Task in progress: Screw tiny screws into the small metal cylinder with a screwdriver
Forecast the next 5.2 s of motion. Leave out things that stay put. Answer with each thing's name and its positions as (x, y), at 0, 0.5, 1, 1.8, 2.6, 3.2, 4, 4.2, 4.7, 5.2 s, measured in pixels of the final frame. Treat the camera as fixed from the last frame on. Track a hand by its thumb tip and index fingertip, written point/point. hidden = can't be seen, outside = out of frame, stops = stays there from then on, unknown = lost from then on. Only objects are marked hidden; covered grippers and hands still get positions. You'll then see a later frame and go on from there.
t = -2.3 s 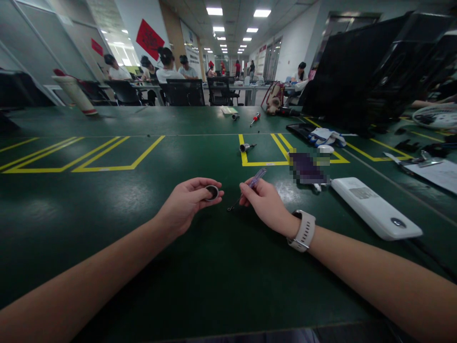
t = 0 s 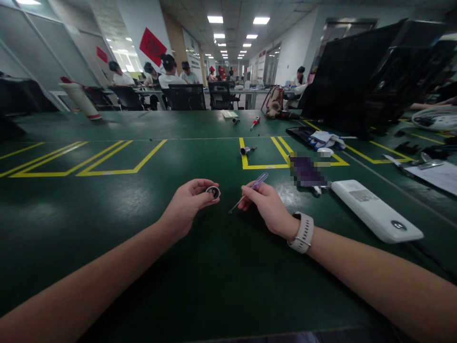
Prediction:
small metal cylinder: (213, 193) (214, 194) (218, 195) (219, 200) (212, 194) (207, 194) stops
purple-handled screwdriver: (251, 190) (248, 193) (254, 201) (248, 213) (251, 200) (244, 201) (239, 206) (237, 204) (236, 201) (232, 197)
left hand: (218, 195)/(216, 184) (218, 196)/(216, 184) (221, 195)/(218, 186) (223, 198)/(226, 192) (216, 205)/(221, 184) (218, 198)/(211, 189) (219, 195)/(212, 198) stops
right hand: (241, 187)/(242, 193) (237, 193)/(238, 199) (241, 202)/(236, 201) (233, 216)/(226, 212) (238, 201)/(233, 201) (234, 208)/(228, 200) (232, 211)/(220, 205) (234, 204)/(222, 202) (234, 203)/(222, 199) (237, 199)/(224, 196)

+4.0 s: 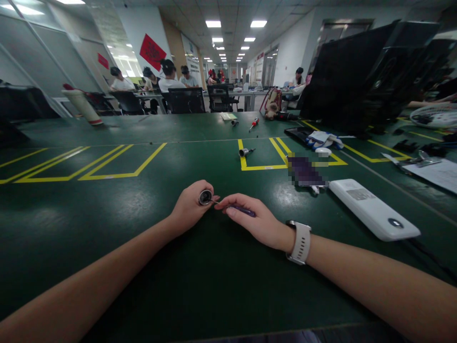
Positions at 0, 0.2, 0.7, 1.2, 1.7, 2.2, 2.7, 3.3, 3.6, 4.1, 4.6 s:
purple-handled screwdriver: (236, 207) (234, 205) (232, 202) (229, 199) (233, 201) (234, 201) (238, 201) (242, 203) (246, 202) (239, 209) (237, 212)
right hand: (228, 212)/(217, 207) (230, 205)/(219, 203) (230, 204)/(219, 201) (233, 200)/(221, 198) (235, 198)/(224, 199) (238, 196)/(227, 201) (242, 195)/(234, 203) (238, 198)/(232, 208) (244, 193)/(236, 206) (230, 210)/(223, 219) (228, 211)/(221, 219)

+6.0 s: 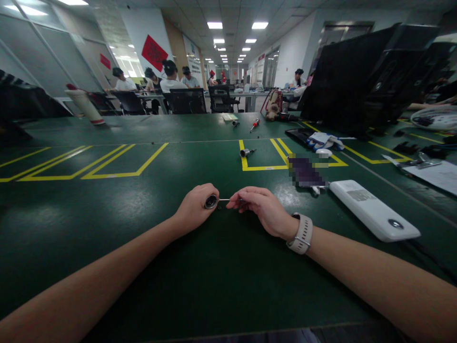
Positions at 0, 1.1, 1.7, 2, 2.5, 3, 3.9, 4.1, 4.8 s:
purple-handled screwdriver: (240, 200) (243, 200) (237, 207) (241, 207) (238, 203) (238, 203) (242, 200) (243, 201) (251, 193)
left hand: (215, 200)/(216, 204) (215, 197)/(212, 198) (218, 199)/(215, 201) (221, 201)/(216, 202) (218, 199)/(215, 202) (216, 202)/(216, 204) (214, 199)/(215, 201) (214, 199)/(214, 200) (222, 219)/(220, 214)
right hand: (239, 194)/(231, 202) (243, 195)/(236, 205) (228, 213)/(217, 206) (233, 206)/(224, 213) (236, 200)/(227, 205) (236, 198)/(229, 204) (245, 194)/(240, 202) (245, 194)/(241, 204) (249, 189)/(246, 194)

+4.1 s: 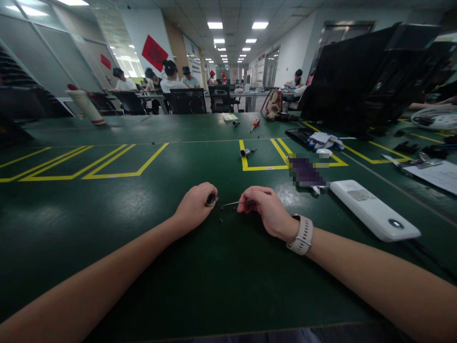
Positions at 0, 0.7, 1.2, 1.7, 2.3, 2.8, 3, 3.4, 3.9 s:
small metal cylinder: (211, 199) (210, 208) (210, 208) (205, 194) (200, 191) (211, 189) (212, 190) (213, 192) (213, 194)
purple-handled screwdriver: (243, 201) (251, 193) (251, 193) (261, 195) (260, 197) (255, 196) (250, 195) (238, 206) (236, 211)
tiny dark screw: hidden (237, 208) (237, 208) (237, 208) (237, 208) (233, 201) (223, 190) hidden hidden
left hand: (215, 199)/(215, 200) (223, 218)/(220, 214) (222, 221)/(221, 216) (221, 200)/(214, 196) (214, 197)/(209, 190) (213, 195)/(215, 180) (214, 195)/(216, 181) (217, 195)/(217, 183) (218, 194)/(219, 186)
right hand: (245, 194)/(241, 204) (249, 189)/(246, 194) (248, 189)/(245, 195) (255, 180)/(256, 198) (252, 183)/(255, 201) (251, 182)/(250, 202) (244, 190)/(242, 201) (230, 211)/(227, 211) (228, 216)/(224, 215)

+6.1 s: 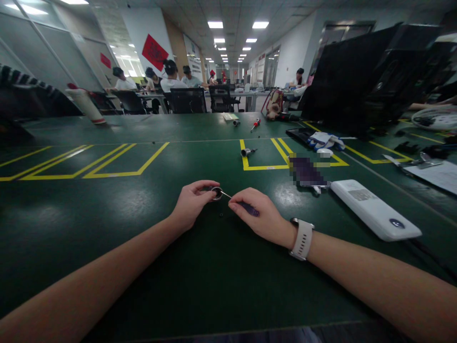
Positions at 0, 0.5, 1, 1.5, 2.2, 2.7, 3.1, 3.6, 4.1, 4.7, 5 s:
purple-handled screwdriver: (241, 203) (242, 203) (247, 204) (254, 204) (240, 207) (236, 212) (234, 215) (234, 215) (234, 213) (240, 201) (239, 202)
tiny dark screw: (221, 214) (221, 214) (221, 214) (233, 217) hidden hidden hidden hidden hidden hidden hidden
left hand: (219, 192)/(220, 185) (220, 191)/(219, 185) (214, 189)/(216, 183) (209, 185)/(215, 182) (210, 188)/(216, 182) (218, 192)/(219, 182) stops
right hand: (232, 207)/(229, 207) (233, 206)/(230, 207) (241, 189)/(242, 209) (240, 197)/(248, 219) (231, 212)/(230, 210) (229, 219)/(225, 216) (229, 219)/(223, 216) (232, 219)/(221, 216) (232, 216)/(223, 214) (233, 206)/(226, 201) (233, 207)/(225, 204)

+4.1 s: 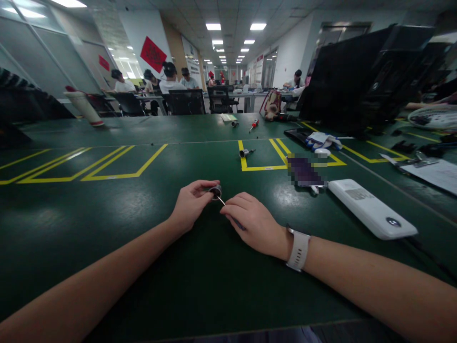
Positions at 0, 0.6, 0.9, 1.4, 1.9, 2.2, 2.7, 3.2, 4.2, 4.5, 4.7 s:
small metal cylinder: (215, 193) (212, 192) (213, 192) (214, 193) (215, 193) (215, 194) (214, 192) (214, 192) (206, 182) (206, 176) (215, 180)
purple-handled screwdriver: (231, 214) (237, 202) (236, 204) (234, 210) (233, 212) (233, 211) (233, 211) (234, 211) (246, 193) (252, 190) (254, 189)
left hand: (218, 192)/(218, 185) (215, 192)/(216, 183) (215, 191)/(215, 183) (217, 191)/(217, 183) (217, 192)/(218, 183) (217, 191)/(219, 183) (214, 189)/(218, 182) (216, 189)/(218, 181) (210, 189)/(209, 177) (220, 180)/(208, 175) (230, 186)/(221, 182)
right hand: (228, 218)/(220, 216) (230, 207)/(223, 202) (230, 208)/(222, 205) (229, 213)/(220, 211) (229, 214)/(219, 213) (229, 215)/(220, 213) (229, 215)/(218, 213) (229, 214)/(218, 212) (239, 196)/(234, 194) (245, 193)/(240, 190) (248, 193)/(241, 191)

